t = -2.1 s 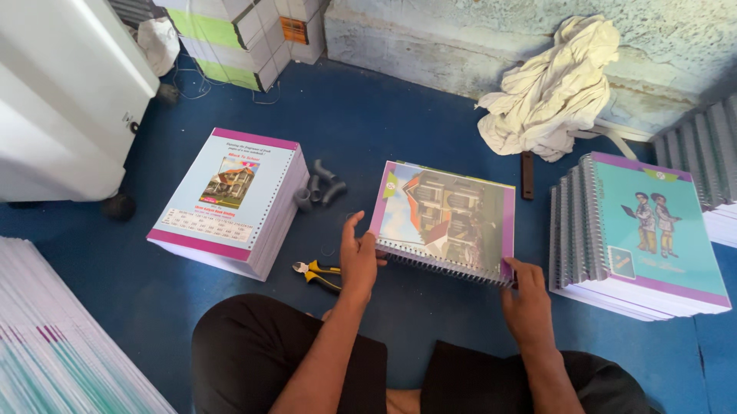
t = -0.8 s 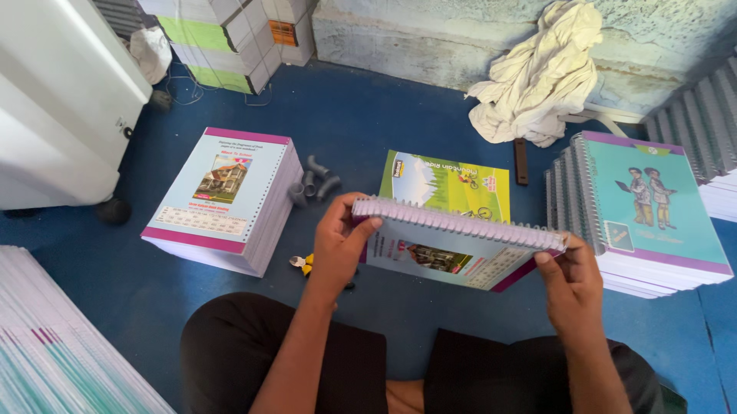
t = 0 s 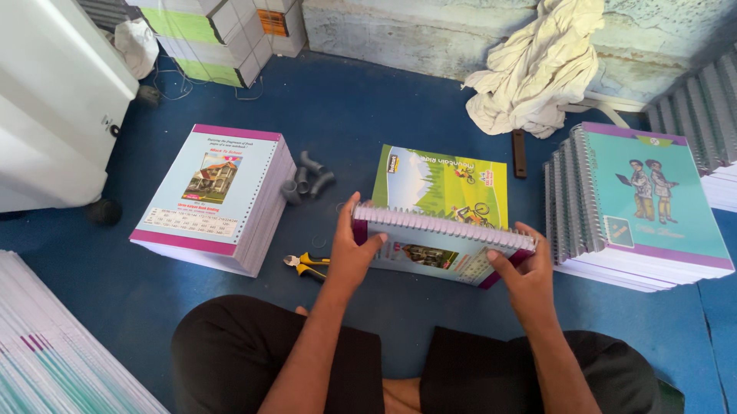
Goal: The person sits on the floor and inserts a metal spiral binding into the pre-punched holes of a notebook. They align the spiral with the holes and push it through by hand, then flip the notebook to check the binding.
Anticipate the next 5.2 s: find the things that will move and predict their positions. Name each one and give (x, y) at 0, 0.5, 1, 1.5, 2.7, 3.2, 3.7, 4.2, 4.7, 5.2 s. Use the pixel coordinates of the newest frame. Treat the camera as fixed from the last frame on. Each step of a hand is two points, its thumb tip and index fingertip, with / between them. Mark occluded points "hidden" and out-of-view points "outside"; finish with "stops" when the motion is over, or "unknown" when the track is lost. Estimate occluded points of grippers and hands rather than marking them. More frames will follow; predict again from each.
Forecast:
left hand: (382, 236)/(364, 201) (384, 233)/(373, 216) (372, 241)/(364, 211) (487, 255)/(491, 224) (530, 252)/(529, 239) (526, 251)/(532, 239) (526, 250)/(532, 240) (525, 249)/(536, 229) (528, 253)/(528, 235) (495, 260)/(503, 230)
right hand: (493, 253)/(516, 228) (493, 252)/(507, 241) (500, 251)/(513, 227) (505, 255)/(509, 238) (537, 251)/(525, 244) (536, 246)/(524, 247) (544, 241)/(535, 237) (548, 237)/(538, 236) (542, 236)/(543, 243) (519, 259)/(519, 221)

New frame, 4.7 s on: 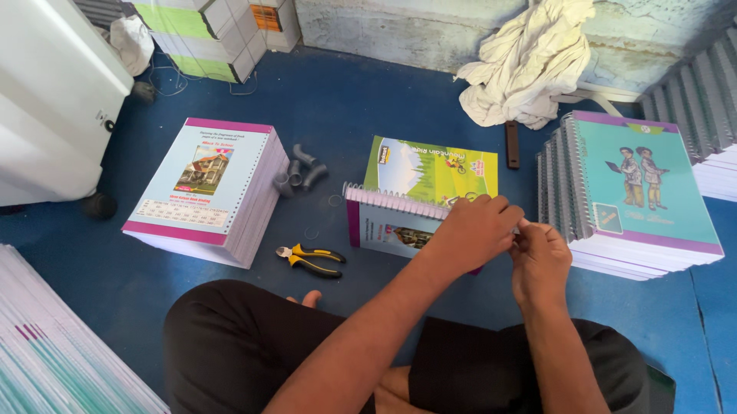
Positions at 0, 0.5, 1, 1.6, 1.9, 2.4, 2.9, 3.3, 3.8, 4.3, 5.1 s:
spiral-bound notebook with light blue and magenta cover: (421, 227) (420, 230) (432, 230) (436, 228) (437, 223) stops
yellow and black cutting pliers: (310, 259) (310, 259) (310, 259) (310, 259) (310, 259) (310, 259) (310, 259) (310, 259) (307, 264) (335, 268) (412, 295)
left hand: (512, 236)/(511, 218) (479, 243)/(487, 213) (368, 221)/(347, 177) (374, 223)/(363, 206) (374, 223)/(363, 204) (352, 228)/(339, 197) (299, 268)/(302, 249) (310, 262)/(314, 238) (316, 262)/(323, 244) (352, 268)/(360, 254) (438, 311)/(450, 288)
right hand: (526, 221)/(527, 228) (504, 243)/(505, 207) (478, 241)/(494, 215) (485, 235)/(497, 219) (479, 235)/(493, 220) (488, 242)/(521, 213) (526, 241)/(553, 224) (529, 242)/(548, 229) (533, 241)/(546, 234) (509, 252)/(517, 243) (459, 269)/(422, 283)

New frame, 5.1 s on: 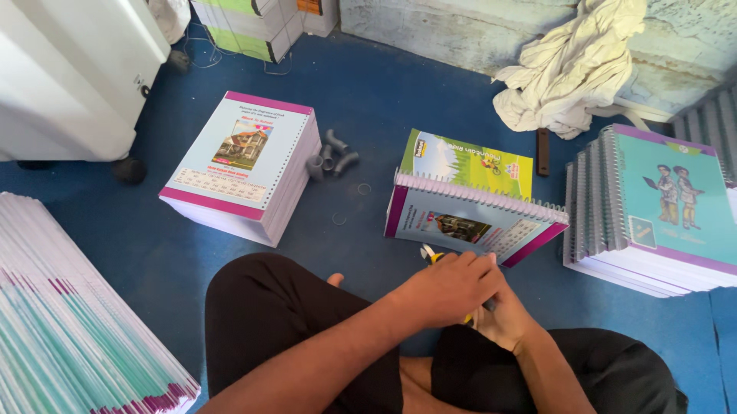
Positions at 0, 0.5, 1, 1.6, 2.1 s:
yellow and black cutting pliers: (451, 282) (460, 277) (428, 255) (388, 218) (387, 211)
left hand: (480, 298)/(496, 276) (472, 303)/(491, 287) (378, 177)/(386, 158) (390, 189)/(397, 161) (392, 182)/(395, 159)
right hand: (495, 262)/(455, 274) (493, 262)/(455, 259) (450, 287)/(441, 269) (405, 240)/(405, 234) (409, 236)/(406, 232)

